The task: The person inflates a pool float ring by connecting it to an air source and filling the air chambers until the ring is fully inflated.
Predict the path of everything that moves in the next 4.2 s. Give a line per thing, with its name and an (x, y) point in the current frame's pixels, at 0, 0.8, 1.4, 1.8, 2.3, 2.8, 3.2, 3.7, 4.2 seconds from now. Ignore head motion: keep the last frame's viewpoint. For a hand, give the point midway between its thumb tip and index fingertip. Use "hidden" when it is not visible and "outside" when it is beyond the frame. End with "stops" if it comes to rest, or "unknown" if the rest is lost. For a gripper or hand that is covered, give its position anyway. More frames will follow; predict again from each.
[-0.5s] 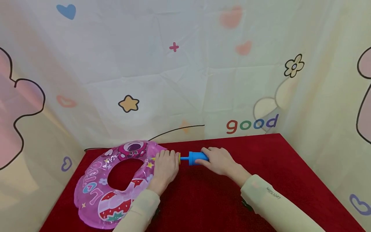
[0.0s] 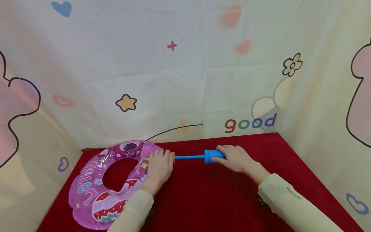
blue and yellow hand air pump: (195, 157) (187, 155) (193, 156) (195, 156) (192, 156) (188, 155) (192, 156) (193, 155) (190, 158)
right hand: (214, 153) (192, 151) (209, 153) (214, 152) (200, 152) (193, 151) (205, 152) (212, 150) (199, 153)

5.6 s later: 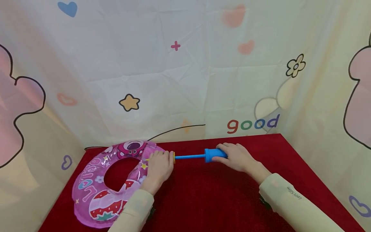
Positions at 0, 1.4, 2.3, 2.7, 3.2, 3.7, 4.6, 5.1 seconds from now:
blue and yellow hand air pump: (197, 156) (186, 159) (199, 155) (198, 156) (190, 157) (192, 158) (204, 158) (202, 159)
left hand: (174, 153) (178, 155) (175, 155) (176, 154) (179, 155) (181, 156) stops
right hand: (215, 151) (192, 155) (217, 151) (212, 151) (196, 153) (198, 155) (223, 153) (212, 155)

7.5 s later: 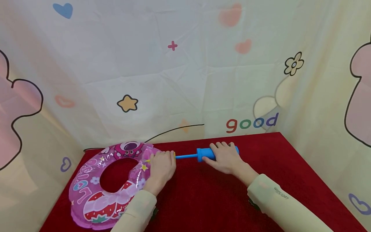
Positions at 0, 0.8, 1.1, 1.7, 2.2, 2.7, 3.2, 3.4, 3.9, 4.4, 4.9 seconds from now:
blue and yellow hand air pump: (195, 155) (191, 156) (197, 155) (203, 153) (200, 154) (191, 157) (194, 156) (198, 155) (202, 153) (201, 153) (192, 155)
pink inflatable swim ring: (114, 184) (120, 183) stops
left hand: (175, 155) (181, 154) (179, 153) (178, 153) (181, 154) (182, 156) (178, 154) (178, 154) (178, 153) (182, 153) (183, 153)
right hand: (208, 152) (198, 153) (208, 152) (222, 149) (210, 150) (196, 154) (204, 152) (212, 152) (221, 148) (211, 149) (198, 151)

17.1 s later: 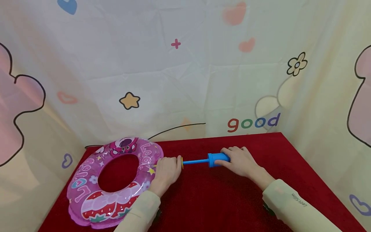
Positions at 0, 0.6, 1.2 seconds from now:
blue and yellow hand air pump: (203, 161) (200, 160) (190, 160)
right hand: (218, 155) (211, 155) (196, 157)

